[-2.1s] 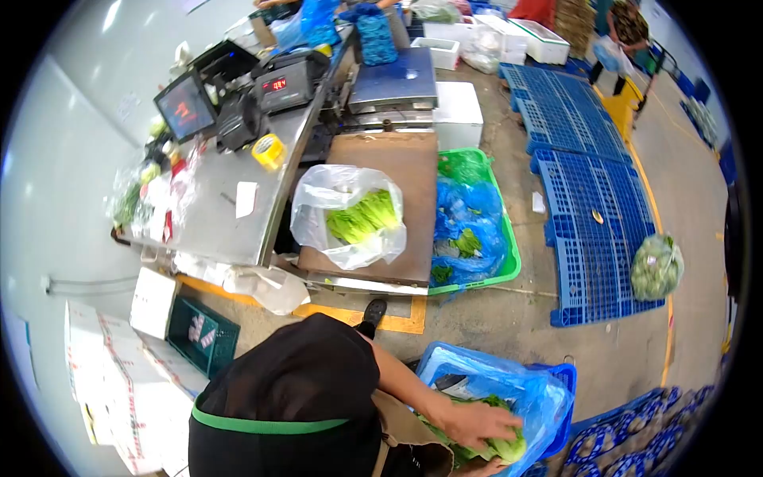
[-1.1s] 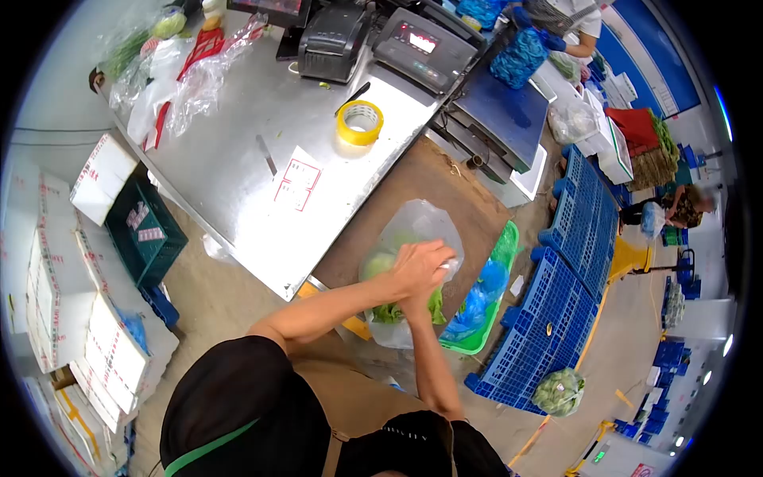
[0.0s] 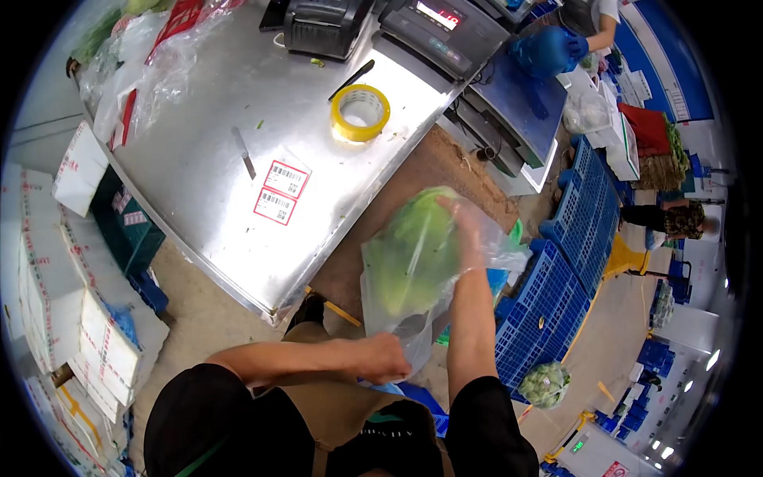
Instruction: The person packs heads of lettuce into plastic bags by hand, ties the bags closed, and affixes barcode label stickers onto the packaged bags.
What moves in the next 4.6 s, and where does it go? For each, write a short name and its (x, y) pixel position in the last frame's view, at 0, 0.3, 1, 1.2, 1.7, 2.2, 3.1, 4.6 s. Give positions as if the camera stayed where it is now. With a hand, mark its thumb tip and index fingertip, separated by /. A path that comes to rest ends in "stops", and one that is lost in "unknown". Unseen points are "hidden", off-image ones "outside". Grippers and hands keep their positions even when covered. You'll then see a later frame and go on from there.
translucent plastic bag of lettuce: (420, 268) (414, 254) (424, 257) (460, 273) (449, 290) (461, 331) (456, 327) (456, 327)
green lettuce head: (420, 244) (424, 249) (443, 247) (467, 261) (446, 279) (447, 309) stops
left hand: (395, 375)/(392, 370) (422, 289)/(430, 264) (475, 169)/(472, 165) (455, 158)/(454, 158) (435, 237)/(433, 222) (464, 381)/(474, 362) (349, 476)/(358, 468) (359, 474)/(367, 466)
right hand: (444, 197)/(443, 204) (427, 210)/(442, 205) (438, 368)/(445, 370) (510, 386)/(513, 386) (492, 369)/(500, 357) (389, 451)/(398, 454) outside outside

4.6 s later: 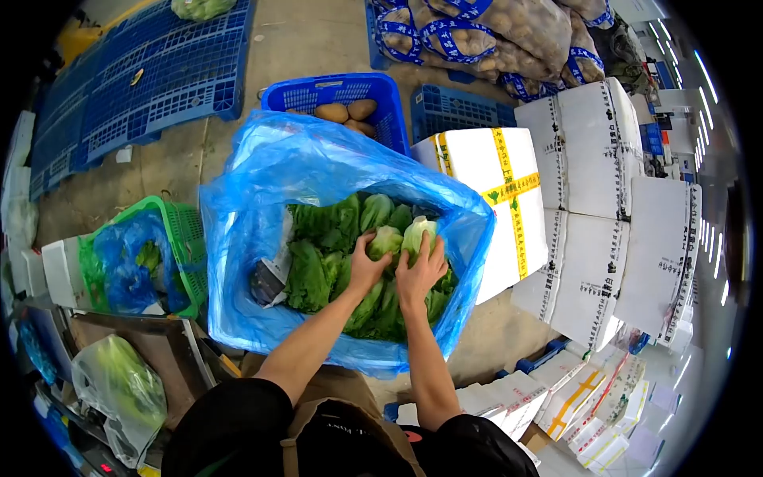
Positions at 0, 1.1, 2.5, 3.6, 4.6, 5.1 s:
translucent plastic bag of lettuce: (119, 391) (119, 391) hidden (125, 405) (127, 407) (120, 415)
bunch of green lettuce heads: (403, 244) (379, 272) (125, 428) (115, 409) (120, 407) (122, 389)
left hand: (392, 253)/(374, 234) (357, 255)/(350, 232) (152, 439)/(148, 431) (122, 414)/(95, 403) (129, 433)/(127, 433) (113, 455)/(111, 451)
right hand: (407, 251)/(427, 232) (403, 273)/(399, 246) (107, 406)/(110, 400) (111, 400)/(115, 382) (120, 418)/(104, 409) (127, 410)/(116, 406)

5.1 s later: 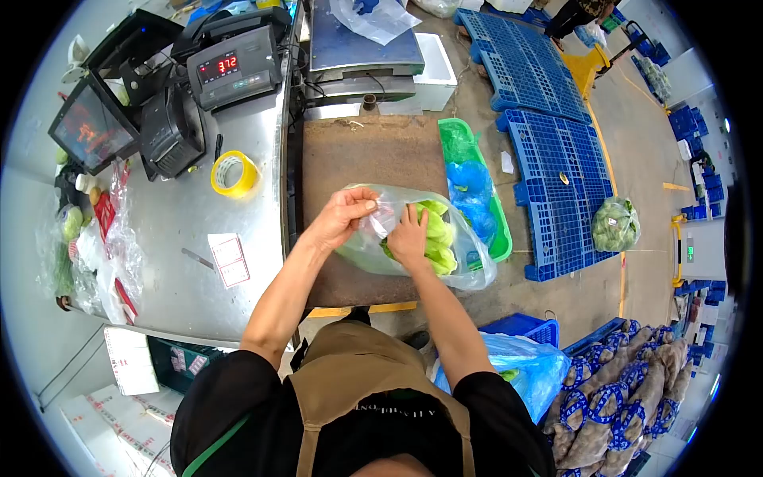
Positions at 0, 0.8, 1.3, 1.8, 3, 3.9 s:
translucent plastic bag of lettuce: (411, 236) (399, 224) (398, 223) (402, 218) stops
bunch of green lettuce heads: (423, 236) (412, 217) (415, 223) (420, 210) (408, 207) (408, 207)
left hand: (371, 202)/(377, 201) (415, 250)/(422, 234) (395, 260)/(393, 244) (390, 239)/(381, 218) (462, 389)/(462, 377) (414, 366)/(413, 349)
right hand: (391, 226)/(395, 208) (432, 232)/(441, 209) (432, 218)/(437, 192) (398, 230)/(412, 207) (503, 409)/(501, 409) (507, 339)/(507, 338)

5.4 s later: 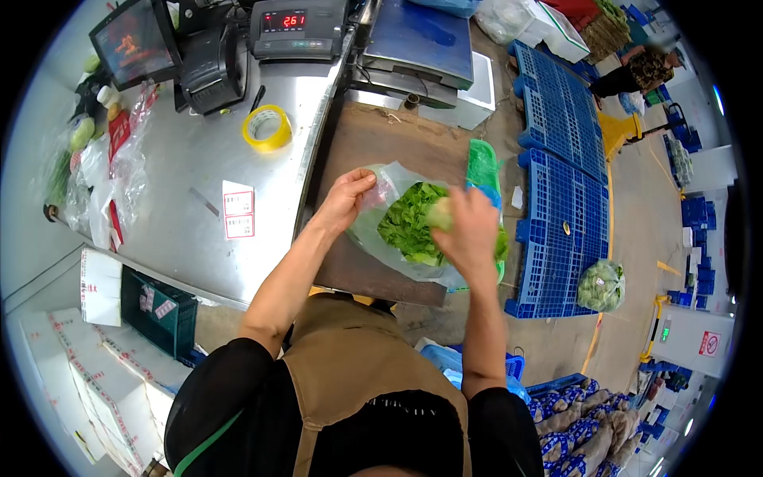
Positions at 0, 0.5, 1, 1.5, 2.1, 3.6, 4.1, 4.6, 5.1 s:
translucent plastic bag of lettuce: (409, 227) (414, 224) (417, 220) (404, 230) (407, 236) (396, 226) (393, 233) (390, 237) (403, 233)
bunch of green lettuce heads: (429, 224) (432, 224) (429, 231) (389, 253) (400, 243) (378, 240) (388, 240) stops
label backing strip with barcode sticker: (238, 210) (238, 210) (238, 210) (238, 210) (238, 210) (238, 210) (238, 210) (246, 216) (282, 220)
red-bordered barcode sticker: (238, 203) (238, 203) (238, 203) (238, 203) (238, 203) (238, 203) (238, 203) (244, 207) (280, 214)
thin metal blade: (204, 202) (204, 202) (204, 202) (204, 202) (204, 202) (204, 202) (204, 202) (215, 209) (230, 218)
left hand: (374, 176)/(376, 177) (364, 188)/(371, 195) (410, 171)/(417, 166) (440, 239)/(442, 234) (381, 191)/(376, 189) (389, 191)/(395, 188) (347, 196)/(352, 172) (243, 200)/(216, 192) (293, 223)/(278, 182)
right hand: (441, 228)/(450, 190) (374, 223)/(375, 196) (526, 232)/(515, 232) (462, 230)/(447, 212) (446, 242)/(438, 233) (414, 227)/(414, 233) (431, 266)/(434, 254) (339, 255)/(335, 240) (325, 247)/(325, 219)

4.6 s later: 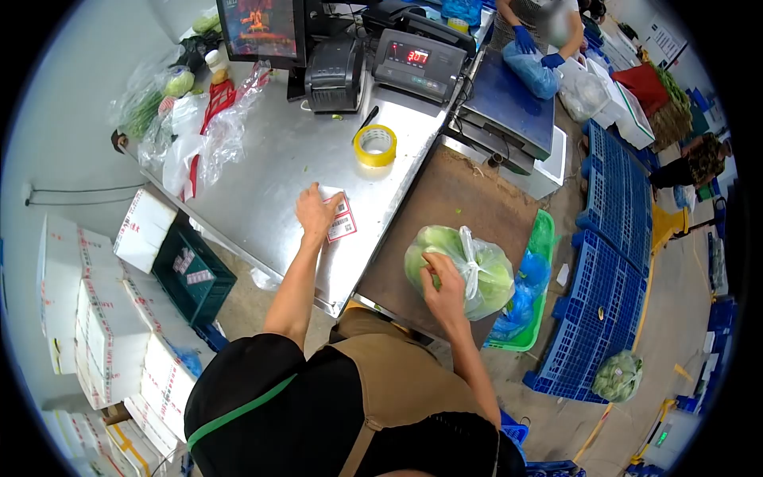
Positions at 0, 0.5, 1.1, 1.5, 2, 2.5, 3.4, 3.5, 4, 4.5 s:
translucent plastic bag of lettuce: (460, 272) (473, 272) (473, 272) (473, 272) (473, 272) (467, 274) (528, 331) (544, 340) (606, 366) (602, 370)
bunch of green lettuce heads: (463, 273) (463, 273) (463, 273) (463, 273) (463, 273) (481, 274) (616, 359) (626, 362) (625, 366) (644, 361)
label backing strip with barcode sticker: (337, 215) (382, 226) (439, 285) (450, 291) (438, 293) (435, 277) (586, 346) (586, 338) (552, 347) (548, 348)
red-bordered barcode sticker: (339, 206) (383, 220) (440, 276) (452, 285) (517, 271) (513, 281) (585, 347) (601, 353) (627, 377) hidden
thin metal blade: (310, 199) (324, 210) stops
left hand: (339, 200)/(315, 184) (393, 231)/(387, 193) (450, 250)/(453, 234) (463, 266)/(464, 258) (456, 282)/(485, 260) (452, 261)/(468, 247) (598, 338)/(600, 329) (596, 331)/(599, 319) (560, 336)/(558, 332) (560, 337)/(556, 331)
right hand: (425, 270)/(427, 256) (416, 260)/(424, 236) (453, 275)/(459, 258) (467, 288)/(470, 283) (528, 270)/(533, 265) (484, 283)/(502, 267) (577, 339)/(571, 342) (598, 353)/(593, 354) (620, 371)/(618, 371) (582, 338)/(582, 327)

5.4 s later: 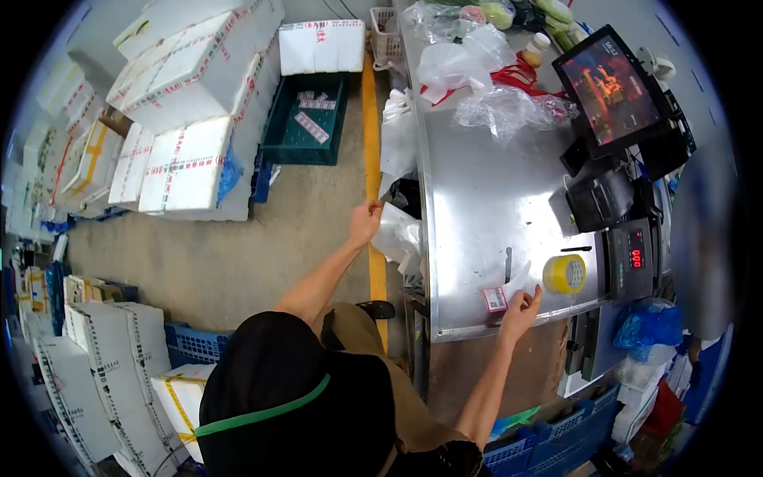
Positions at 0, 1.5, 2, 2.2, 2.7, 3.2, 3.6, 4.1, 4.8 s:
label backing strip with barcode sticker: (505, 293) (507, 271) (527, 267) (527, 269) (528, 272) (506, 269) (504, 270) (497, 250) (520, 282)
empty translucent plastic bag: (396, 233) (399, 225) (399, 225) (399, 225) (399, 225) (399, 225) (402, 243) (343, 229) (409, 350)
left hand: (381, 207)/(381, 205) (384, 153)/(370, 138) (378, 138)/(373, 139) (364, 130)/(359, 132) (373, 130)/(362, 133) (403, 194)/(397, 194) (386, 232)/(382, 233) (278, 223)/(275, 222) (343, 373)/(356, 365)
right hand: (521, 295)/(536, 286) (494, 311)/(506, 301) (499, 308)/(511, 297) (498, 310)/(510, 299) (500, 312)/(510, 301) (498, 308)/(503, 297) (496, 307)/(502, 296) (491, 287)/(502, 275) (426, 319)/(430, 305)

